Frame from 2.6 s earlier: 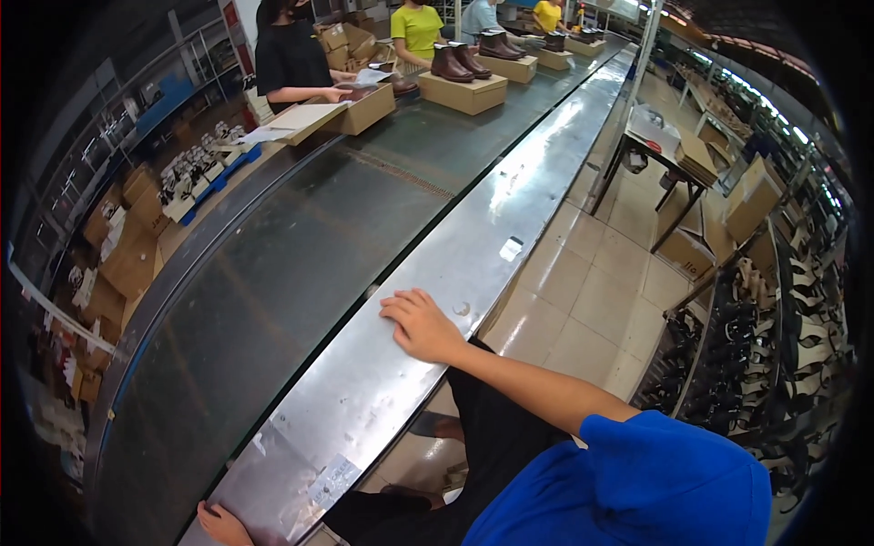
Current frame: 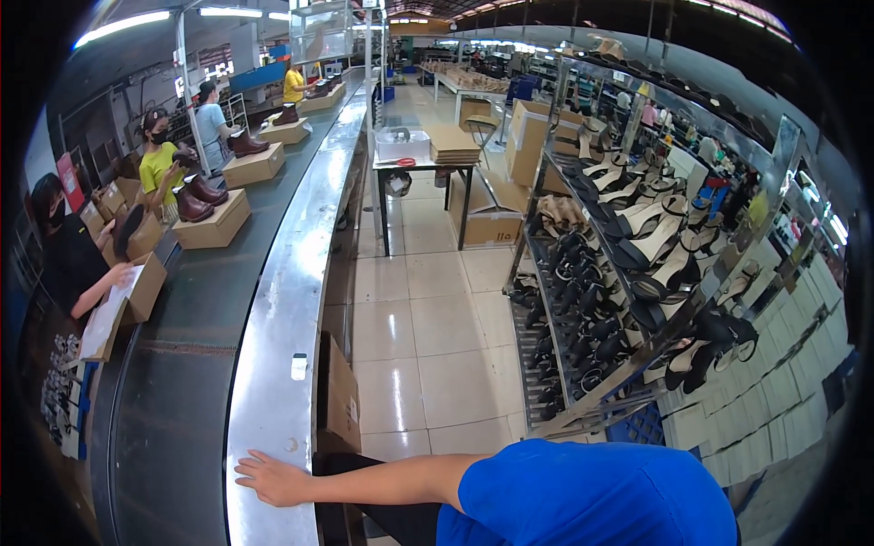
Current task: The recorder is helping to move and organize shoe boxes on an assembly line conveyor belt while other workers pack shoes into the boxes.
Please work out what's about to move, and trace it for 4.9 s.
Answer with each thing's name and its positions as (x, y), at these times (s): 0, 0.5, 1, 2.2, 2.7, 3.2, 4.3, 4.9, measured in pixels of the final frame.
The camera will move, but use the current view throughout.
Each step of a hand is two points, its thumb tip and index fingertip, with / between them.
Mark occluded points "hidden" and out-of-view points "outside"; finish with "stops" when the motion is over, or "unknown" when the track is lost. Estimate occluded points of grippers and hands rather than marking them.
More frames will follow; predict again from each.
right hand: (258, 494)/(239, 481) (257, 495)/(238, 480) (263, 492)/(244, 481) (266, 462)/(245, 461) (264, 457)/(243, 456) (265, 452)/(245, 450) (264, 446)/(243, 444) (265, 477)/(244, 473)

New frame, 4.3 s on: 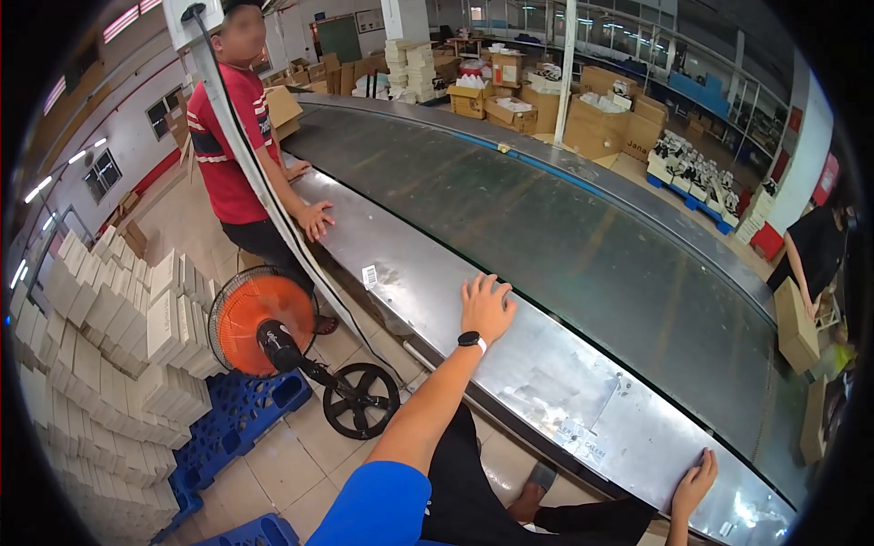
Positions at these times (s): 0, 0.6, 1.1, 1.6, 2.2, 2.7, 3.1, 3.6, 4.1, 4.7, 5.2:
brown cardboard flexi shoe box: (796, 325) (796, 325) (796, 325) (658, 280) (637, 287) (628, 274) (427, 169) (372, 143) stops
left hand: (507, 300)/(508, 287) (486, 295)/(490, 282) (488, 295)/(491, 284) (475, 297)/(477, 287) (496, 297)/(499, 287) (505, 299)/(505, 289) (499, 302)/(500, 290) (508, 300)/(507, 289) (506, 299)/(506, 288) stops
right hand: (698, 472)/(708, 452) (688, 467)/(700, 450) (709, 353)/(721, 344) (576, 320)/(576, 315) (688, 321)/(696, 302) (662, 299)/(664, 289) (530, 146)/(544, 134) (637, 374)/(635, 351) (693, 450)/(704, 430) stops

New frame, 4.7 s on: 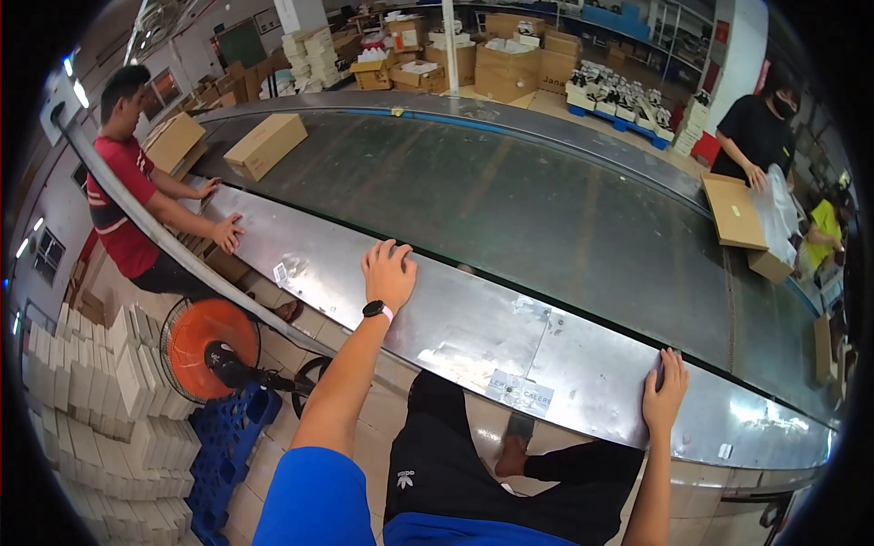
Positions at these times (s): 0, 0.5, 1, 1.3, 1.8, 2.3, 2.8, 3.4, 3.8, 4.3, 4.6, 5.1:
left hand: (406, 262)/(408, 250) (406, 261)/(407, 250) (404, 261)/(406, 250) (406, 261)/(407, 250) (415, 260)/(416, 248) (392, 257)/(395, 245) stops

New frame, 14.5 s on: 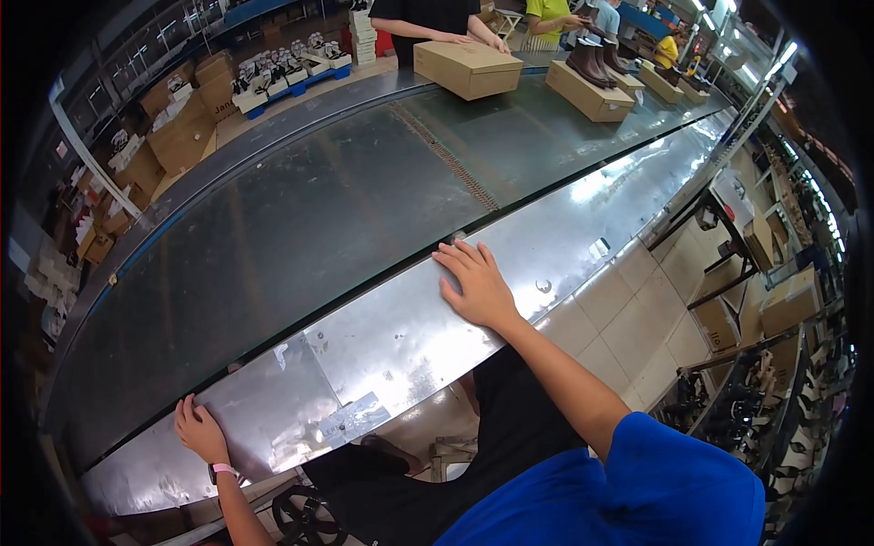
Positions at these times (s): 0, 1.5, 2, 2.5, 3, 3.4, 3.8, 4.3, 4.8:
brown cardboard flexi shoe box: (467, 68) (467, 68) (467, 68) (468, 138) (432, 127) (426, 126) (378, 158) (378, 150) (338, 198)
right hand: (445, 282)/(440, 256) (444, 283)/(439, 256) (453, 272)/(448, 248) (526, 131)/(542, 148) (465, 117)/(498, 104) (462, 113)/(486, 107) (368, 232)/(366, 240) (423, 139)/(440, 124) (368, 201)/(362, 174)

